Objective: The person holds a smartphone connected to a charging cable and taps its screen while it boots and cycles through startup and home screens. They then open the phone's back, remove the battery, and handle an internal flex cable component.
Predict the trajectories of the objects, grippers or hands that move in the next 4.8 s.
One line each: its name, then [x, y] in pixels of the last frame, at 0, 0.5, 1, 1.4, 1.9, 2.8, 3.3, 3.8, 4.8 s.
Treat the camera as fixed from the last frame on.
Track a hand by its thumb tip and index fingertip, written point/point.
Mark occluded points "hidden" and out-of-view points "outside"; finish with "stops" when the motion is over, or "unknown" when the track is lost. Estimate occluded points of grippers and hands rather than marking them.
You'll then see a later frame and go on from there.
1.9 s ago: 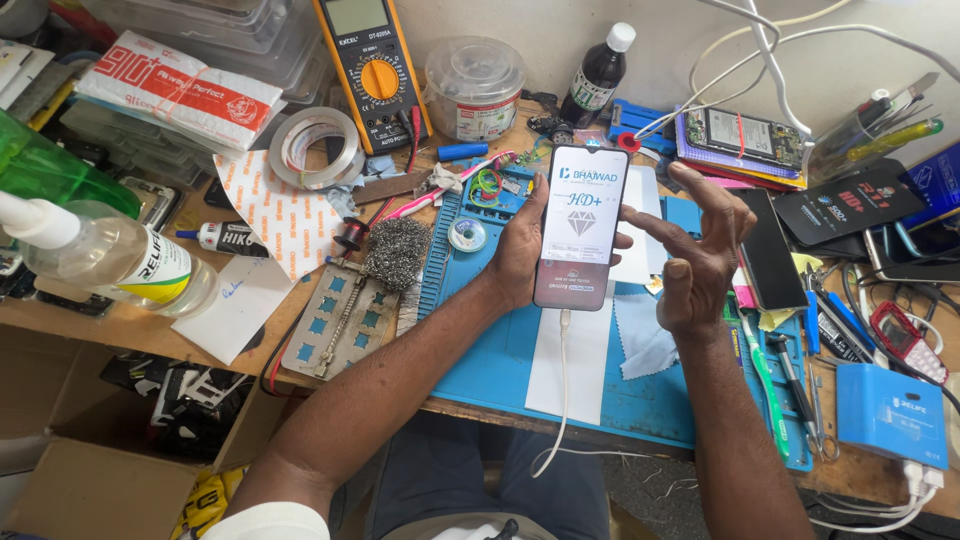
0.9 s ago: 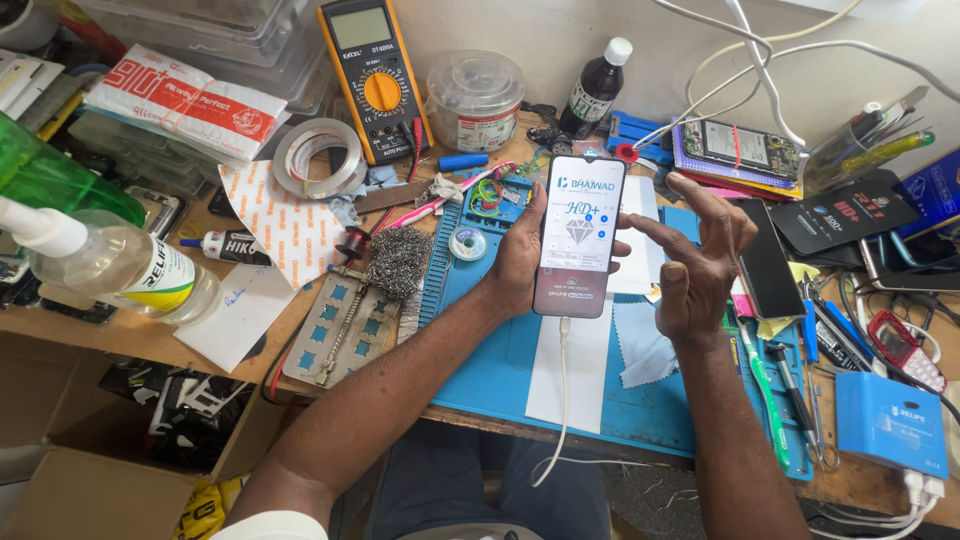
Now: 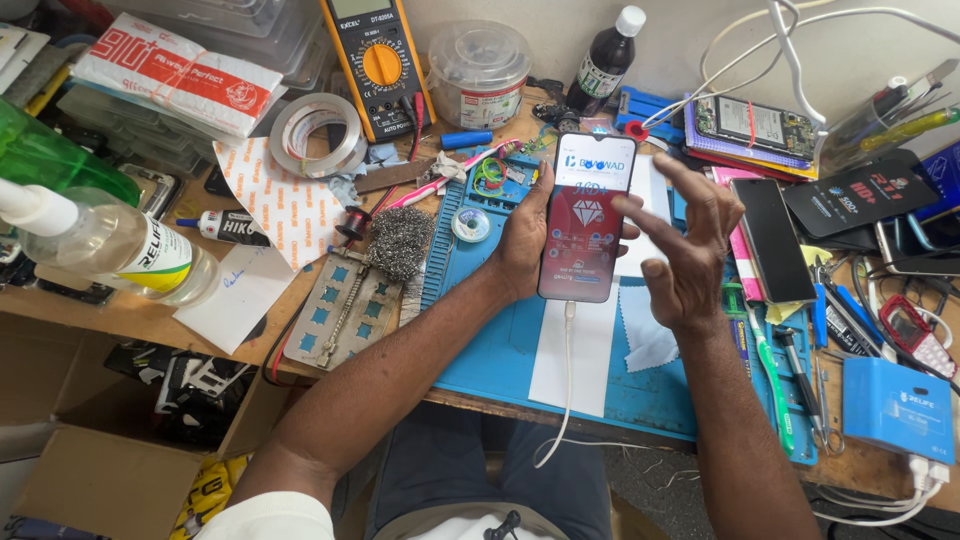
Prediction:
smartphone: [586, 218] [584, 214] [564, 189] [564, 185] [569, 191] [571, 191] [563, 185] [553, 177] [554, 176]
left hand: [536, 161]/[617, 172] [532, 157]/[617, 172] [506, 141]/[592, 148] [507, 134]/[594, 141] [511, 138]/[602, 149] [513, 142]/[599, 146] [507, 136]/[589, 136] [494, 129]/[577, 125] [506, 131]/[577, 125]
right hand: [648, 262]/[614, 209] [654, 234]/[640, 167] [595, 298]/[573, 251] [598, 280]/[576, 225] [551, 295]/[537, 243] [553, 294]/[538, 244] [557, 297]/[545, 250] [587, 303]/[569, 260] [562, 317]/[545, 267]

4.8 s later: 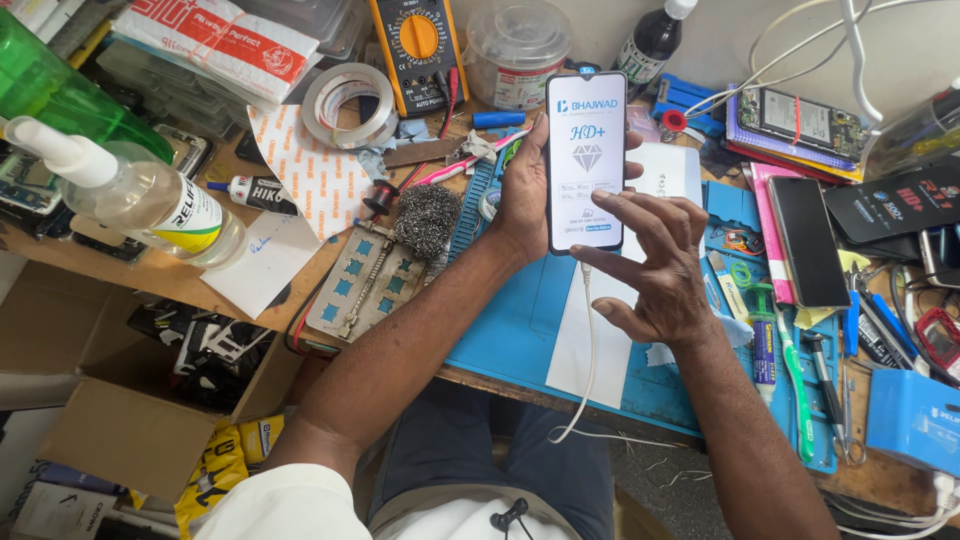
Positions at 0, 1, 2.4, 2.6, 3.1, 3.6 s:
smartphone: [586, 162] [586, 163] [602, 152] [600, 155] [604, 156] [610, 154]
left hand: [541, 112]/[615, 110] [538, 113]/[617, 111] [568, 95]/[644, 100] [562, 101]/[639, 106] [566, 104]/[643, 115] [571, 100]/[648, 112]
right hand: [586, 305]/[571, 254] [602, 247]/[643, 164] [600, 247]/[644, 155] [604, 253]/[638, 162] [608, 243]/[643, 165] [613, 242]/[644, 162]

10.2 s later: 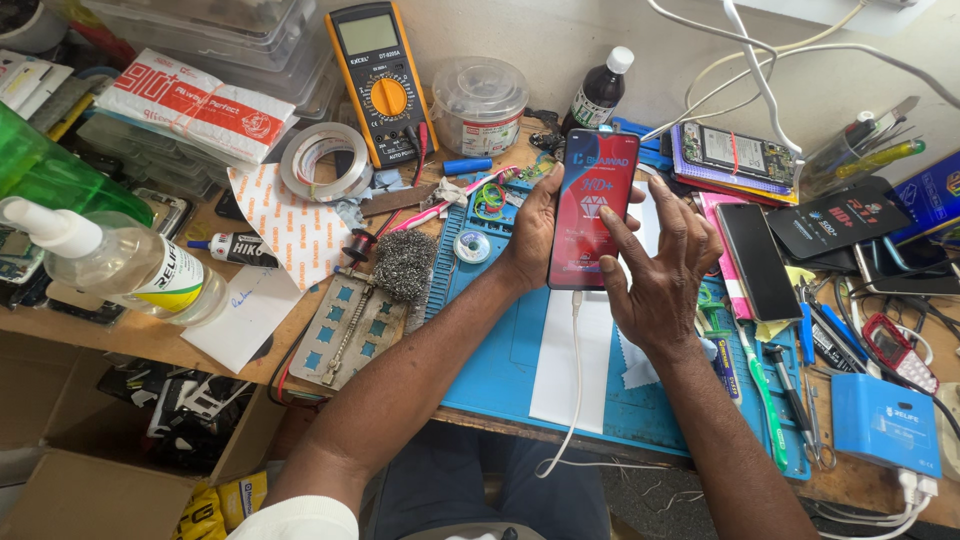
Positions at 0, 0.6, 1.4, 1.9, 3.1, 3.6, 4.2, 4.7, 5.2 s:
smartphone: [594, 210] [586, 205] [576, 190] [580, 194] [579, 194] [599, 220] [599, 220] [600, 220] [595, 214]
left hand: [556, 163]/[626, 178] [548, 157]/[621, 165] [531, 145]/[608, 155] [538, 148]/[613, 156] [537, 147]/[610, 153] [566, 169]/[633, 183] [564, 176]/[618, 184] [564, 175]/[618, 185] [559, 169]/[625, 182]
right hand: [597, 255]/[598, 217] [589, 270]/[589, 229] [588, 291]/[581, 260] [607, 273]/[605, 231] [623, 252]/[631, 215] [624, 247]/[631, 205] [579, 279]/[576, 248] [577, 278]/[575, 247] [579, 288]/[574, 259]

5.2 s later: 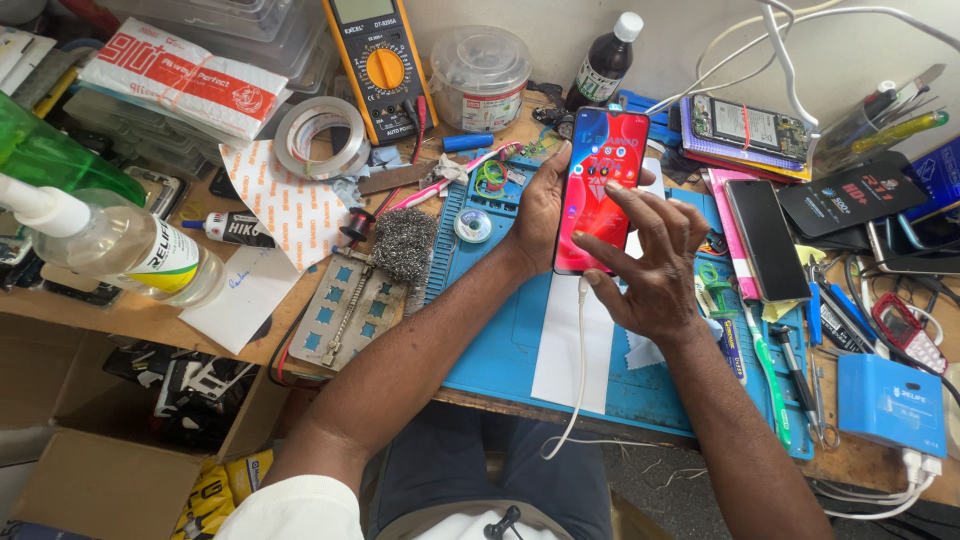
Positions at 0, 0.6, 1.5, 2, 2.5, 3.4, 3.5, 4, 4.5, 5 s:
smartphone: [600, 191] [589, 177] [580, 171] [601, 203] [609, 220] [614, 229] [610, 219] [588, 187] [595, 193] [600, 201]
left hand: [563, 144]/[631, 157] [550, 130]/[626, 137] [536, 122]/[612, 132] [570, 153]/[635, 162] [581, 173]/[637, 183] [589, 179]/[640, 185] [580, 165]/[637, 173] [554, 139]/[619, 150] [560, 144]/[630, 158] [566, 149]/[630, 158]
right hand: [582, 267]/[578, 237] [594, 255]/[591, 223] [585, 257]/[581, 221] [603, 236]/[607, 194] [630, 216]/[645, 167] [602, 235]/[613, 184] [589, 248]/[595, 200] [574, 266]/[575, 223] [592, 246]/[597, 200] [593, 247]/[598, 202]

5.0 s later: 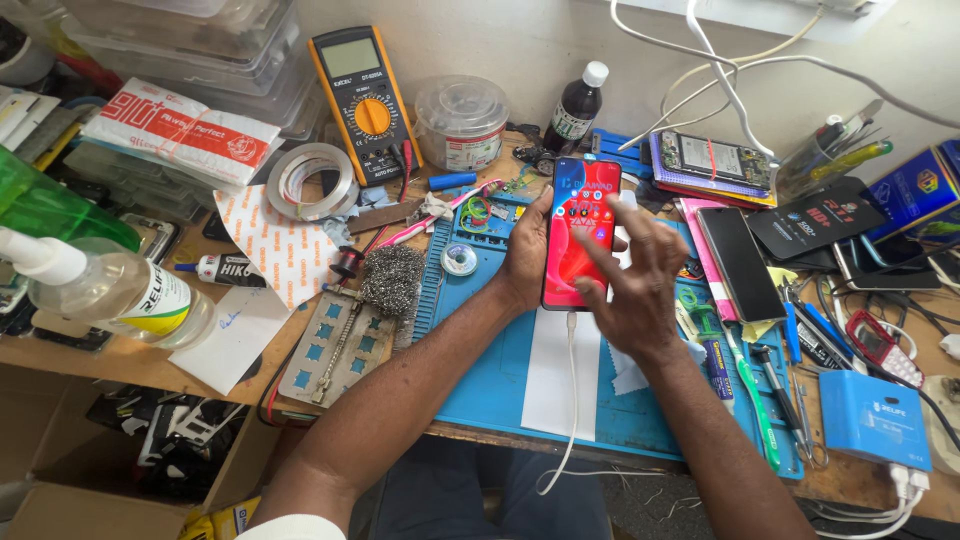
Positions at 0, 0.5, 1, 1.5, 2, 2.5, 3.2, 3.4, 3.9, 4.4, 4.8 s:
smartphone: [581, 233] [584, 235] [567, 217] [553, 200] [552, 200] [533, 187] [501, 168] [452, 152] [583, 216] [606, 341] [598, 336]
white charging cable: [574, 403] [574, 403] [574, 403] [574, 403] [574, 403] [573, 373] [596, 394] [627, 442] outside stops
left hand: [545, 185]/[606, 192] [551, 190]/[607, 199] [528, 170]/[595, 178] [510, 159]/[577, 160] [509, 158]/[577, 161] [481, 146]/[555, 138] [431, 139]/[499, 121] [388, 135]/[445, 102] [552, 168]/[624, 187] [588, 295]/[635, 304] [579, 333]/[577, 285]
right hand: [574, 277]/[578, 234] [567, 284]/[567, 242] [617, 285]/[602, 248] [586, 306]/[574, 271] [589, 306]/[579, 272] [581, 264]/[564, 283] [565, 275]/[564, 310] [630, 339]/[611, 353] [813, 480]/[830, 453] [621, 363]/[613, 336] [613, 357]/[605, 333]

